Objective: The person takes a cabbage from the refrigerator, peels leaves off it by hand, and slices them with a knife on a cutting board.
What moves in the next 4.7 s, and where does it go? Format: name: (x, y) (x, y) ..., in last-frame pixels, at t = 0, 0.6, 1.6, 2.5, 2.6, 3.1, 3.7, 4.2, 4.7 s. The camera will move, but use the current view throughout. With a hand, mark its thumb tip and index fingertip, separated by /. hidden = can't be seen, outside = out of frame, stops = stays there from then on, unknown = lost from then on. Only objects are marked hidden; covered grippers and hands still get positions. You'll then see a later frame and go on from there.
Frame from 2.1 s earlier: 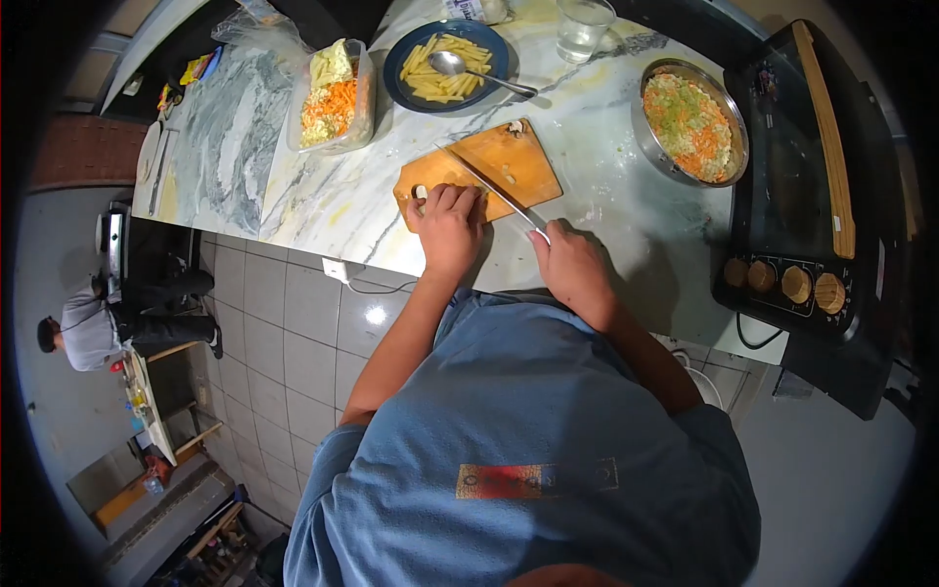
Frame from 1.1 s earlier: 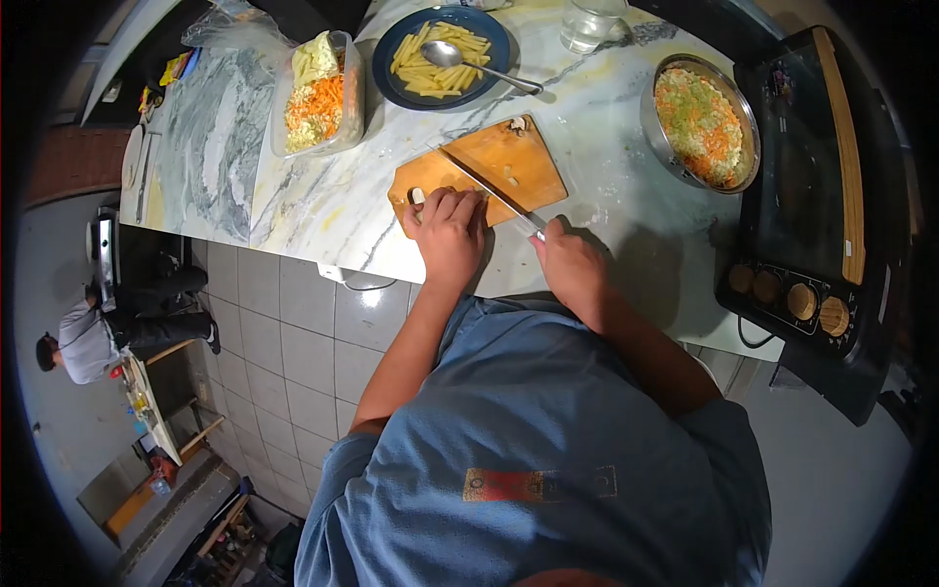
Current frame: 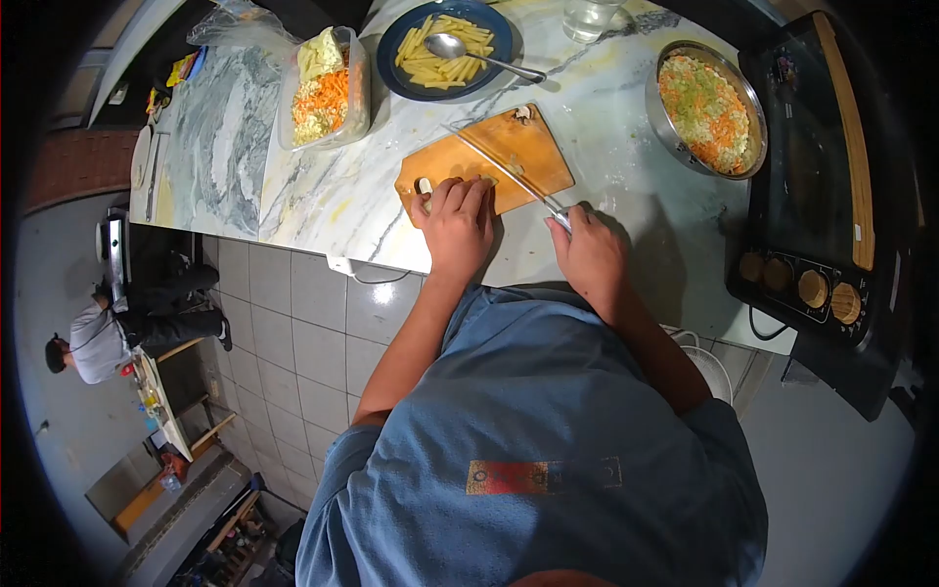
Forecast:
large kitchen knife: (534, 191) (520, 197) (520, 201) (518, 200) (518, 199) (532, 195) (519, 204) stops
right hand: (550, 221)/(571, 226) (539, 225)/(556, 234) (535, 231)/(555, 237) (536, 229)/(556, 233) (534, 228)/(554, 231) (552, 225)/(570, 228) (534, 229)/(552, 236) stops

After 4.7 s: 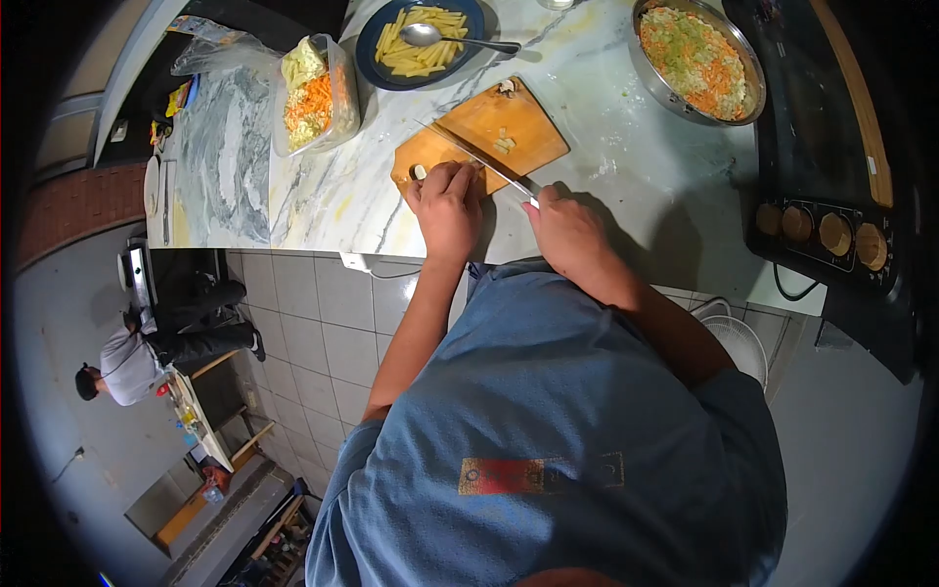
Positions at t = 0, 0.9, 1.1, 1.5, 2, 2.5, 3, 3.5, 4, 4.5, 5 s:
right hand: (527, 206)/(549, 208) (526, 204)/(547, 205) (528, 204)/(548, 205) (533, 209)/(555, 209) (545, 203)/(565, 203) (546, 197)/(568, 197) (532, 203)/(552, 207) (527, 207)/(548, 210) (526, 208)/(547, 210) (525, 208)/(549, 208) (523, 205)/(546, 202)

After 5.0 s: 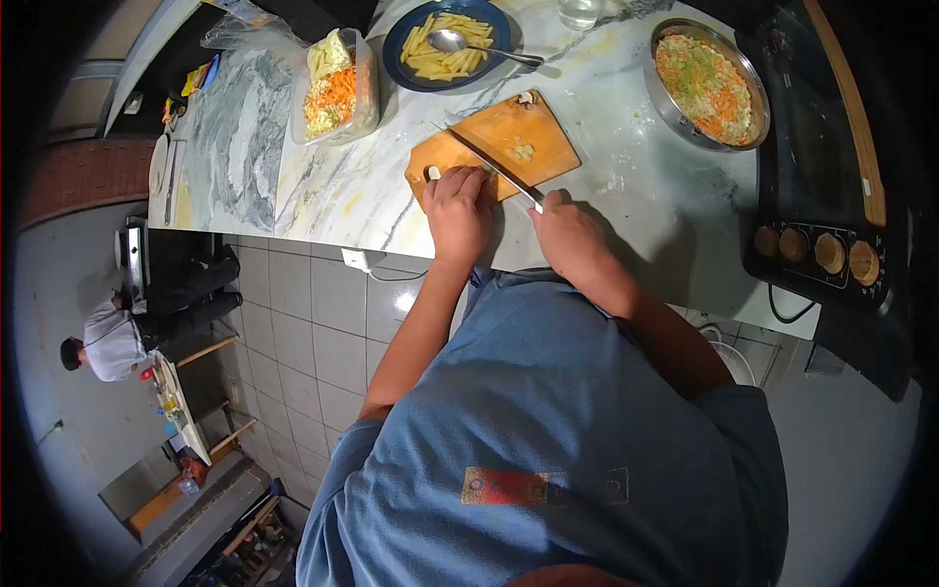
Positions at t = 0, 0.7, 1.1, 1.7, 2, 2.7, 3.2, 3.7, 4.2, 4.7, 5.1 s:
large kitchen knife: (515, 181) (533, 179) (534, 183) (536, 180) (536, 183) (516, 186) (515, 187) (514, 187) (513, 187) (516, 188) (525, 186)
left hand: (481, 188)/(485, 175) (480, 190)/(486, 176) (481, 189)/(486, 177) (474, 192)/(490, 156) (477, 192)/(497, 158) (482, 188)/(477, 177) stops
right hand: (533, 213)/(555, 213) (551, 213)/(572, 214) (554, 212)/(573, 211) (558, 207)/(578, 208) (555, 212)/(576, 210) (539, 215)/(555, 223) (537, 216)/(554, 220) (532, 219)/(552, 225) (532, 219)/(553, 223) (534, 217)/(556, 221) (542, 217)/(563, 221)

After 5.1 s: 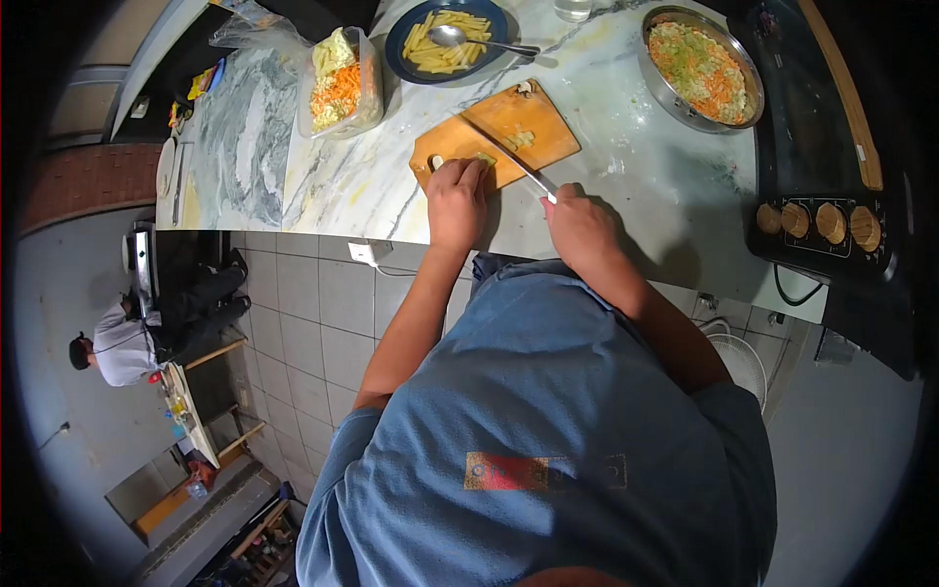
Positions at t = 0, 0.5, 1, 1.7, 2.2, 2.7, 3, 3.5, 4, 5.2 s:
right hand: (545, 200)/(566, 204) (553, 193)/(574, 193) (559, 189)/(579, 190) (553, 190)/(573, 196) (545, 193)/(560, 201) stops

